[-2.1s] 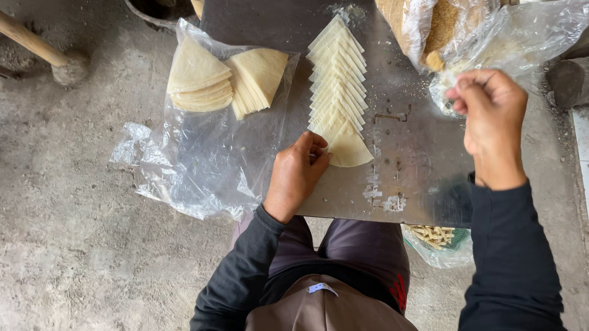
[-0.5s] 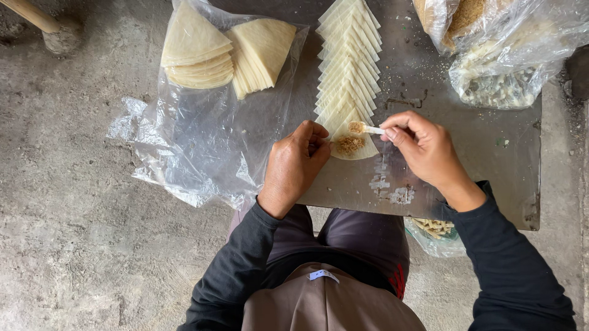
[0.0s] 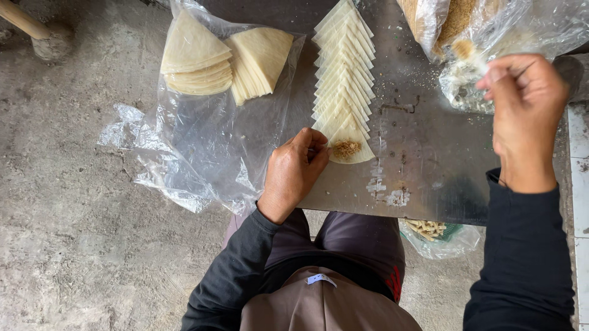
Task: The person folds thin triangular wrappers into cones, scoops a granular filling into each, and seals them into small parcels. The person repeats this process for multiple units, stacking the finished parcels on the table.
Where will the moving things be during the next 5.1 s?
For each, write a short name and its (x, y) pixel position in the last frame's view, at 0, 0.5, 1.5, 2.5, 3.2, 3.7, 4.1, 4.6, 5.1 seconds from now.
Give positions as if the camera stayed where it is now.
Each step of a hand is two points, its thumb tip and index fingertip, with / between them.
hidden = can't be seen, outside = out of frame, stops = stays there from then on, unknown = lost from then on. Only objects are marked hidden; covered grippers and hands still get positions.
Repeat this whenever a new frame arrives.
small white plastic spoon: (472, 58) (458, 52) (360, 150) (468, 25) (358, 147) (359, 143) (349, 145) (358, 140) (377, 133)
right hand: (495, 71)/(497, 70) (477, 75)/(470, 77) (380, 154)/(377, 150) (481, 47)/(481, 43) (373, 161)/(365, 153) (383, 157)/(372, 146) (370, 159)/(361, 152) (381, 152)/(372, 145) (399, 146)/(396, 139)

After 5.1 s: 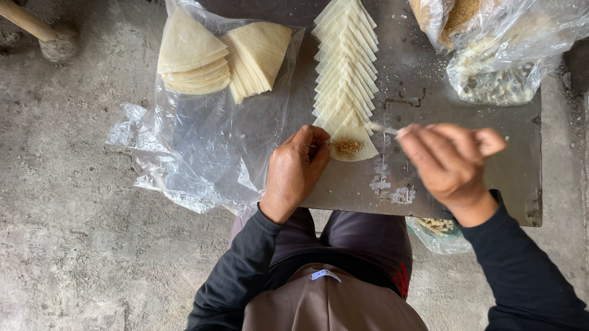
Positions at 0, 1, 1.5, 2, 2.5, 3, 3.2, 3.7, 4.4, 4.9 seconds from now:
small white plastic spoon: (383, 129) (446, 34) stops
left hand: (328, 146)/(323, 137) (335, 149)/(331, 140) (341, 152)/(340, 145) (335, 163)/(345, 147) (343, 164)/(343, 146) (339, 167)/(341, 158) (342, 155)/(341, 149) (342, 165)/(344, 155) (344, 155)/(338, 150) (346, 150)/(338, 144)
right hand: (406, 141)/(403, 133) (374, 158)/(372, 146) (372, 148)/(364, 137) (360, 156)/(355, 146) (356, 155)/(354, 145) (359, 169)/(353, 159) (357, 156)/(358, 150) (351, 170)/(354, 163) (351, 163)/(352, 154) (354, 158)/(356, 149)

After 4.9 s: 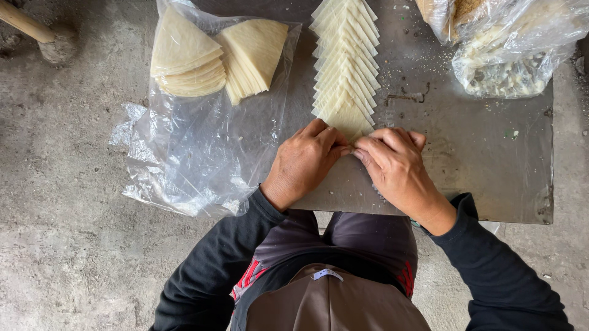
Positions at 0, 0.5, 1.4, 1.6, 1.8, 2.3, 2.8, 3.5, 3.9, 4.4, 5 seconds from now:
small white plastic spoon: (452, 26) (452, 26) (452, 26) (452, 26) (452, 26) (452, 26) hidden hidden outside (458, 18) (458, 13)
thin triangular wrapper: (352, 147) (350, 145) (353, 144) (353, 144) (357, 146) (481, 245) hidden hidden hidden hidden hidden
thin triangular wrapper: (349, 122) (349, 122) (349, 122) (349, 122) (349, 122) (347, 124) (349, 126) (344, 125) (345, 135) stops
left hand: (348, 148)/(339, 142) (348, 149)/(342, 137) (332, 149)/(334, 122) (328, 145)/(327, 119) (323, 140)/(318, 117) (320, 135)/(310, 123) (321, 131)/(312, 127) (321, 128)/(312, 114) (325, 142)/(315, 129) (321, 143)/(311, 131) (319, 141)/(311, 128)
right hand: (356, 156)/(357, 146) (359, 154)/(362, 142) (352, 161)/(365, 113) (360, 155)/(362, 129) (367, 152)/(369, 139) (484, 251)/(486, 241) (487, 205)/(491, 204) (434, 35)/(442, 19) (491, 16)/(490, 2) (471, 25)/(468, 19) (476, 19)/(474, 15)

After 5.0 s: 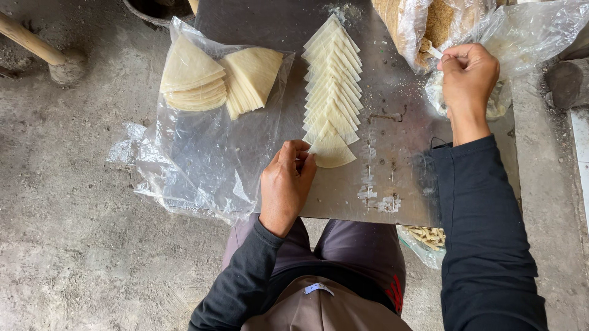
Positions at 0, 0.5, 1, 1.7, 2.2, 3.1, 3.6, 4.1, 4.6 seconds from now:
small white plastic spoon: (433, 51) (432, 83) (340, 147) (368, 130) (385, 105) (418, 58) stops
thin triangular wrapper: (331, 151) (328, 152) (328, 154) (330, 155) (330, 154) (334, 163) (340, 168) (339, 163) (339, 162)
left hand: (311, 157)/(303, 146) (307, 157)/(300, 147) (306, 159)/(298, 149) (309, 158)/(301, 150) (312, 160)/(306, 152) (317, 171)/(313, 161) (327, 178)/(326, 167) (331, 180)/(331, 165) (324, 187)/(334, 171)
right hand: (449, 56)/(447, 52) (453, 100)/(455, 94) (362, 151)/(360, 145) (391, 136)/(392, 131) (454, 52)/(452, 36) (356, 177)/(357, 174) (368, 179)/(368, 167) (348, 180)/(350, 168) (351, 184)/(345, 175)

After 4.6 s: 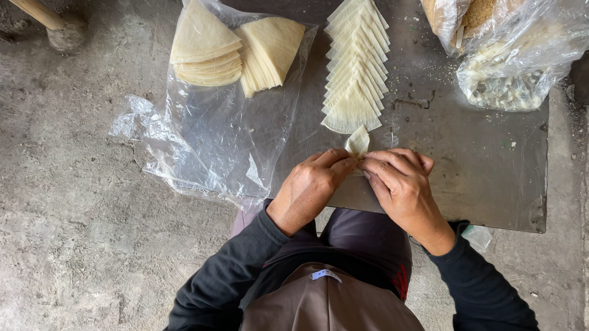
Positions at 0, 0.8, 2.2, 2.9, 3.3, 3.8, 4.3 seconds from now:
thin triangular wrapper: (357, 149) (357, 147) (358, 146) (355, 146) (356, 144) (360, 142) (356, 161)
left hand: (340, 175)/(352, 158) (344, 172)/(352, 156) (348, 161)/(349, 151) (349, 148)/(343, 141) (352, 148)/(345, 141) (353, 146)/(350, 136) (347, 164)/(343, 156)
right hand: (368, 173)/(363, 163) (361, 170)/(363, 160) (360, 164)/(361, 158) (356, 160)/(360, 142) (360, 153)/(360, 144) (365, 150)/(364, 139) (361, 176)/(362, 162)

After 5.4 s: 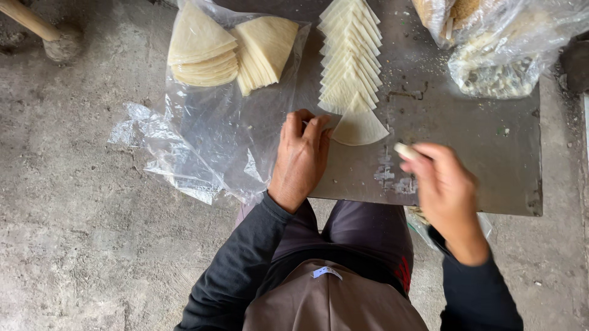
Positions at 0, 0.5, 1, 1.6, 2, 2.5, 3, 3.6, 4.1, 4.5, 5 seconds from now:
small white plastic spoon: (448, 29) (448, 29) (448, 29) (448, 29) (456, 16) (460, 16) (464, 14) (402, 106) (360, 130) (360, 129) (465, 49)
thin triangular wrapper: (406, 153) (478, 243) hidden hidden hidden hidden hidden hidden hidden hidden hidden
right hand: (415, 159)/(415, 149) (479, 242)/(478, 240) (477, 205)/(476, 203) (486, 72)/(491, 62) (461, 30)/(464, 26) (476, 27)/(472, 22) (478, 26)/(473, 19) (427, 118)/(421, 113) (384, 140)/(380, 130) (387, 145)/(380, 134) (500, 85)/(489, 79)

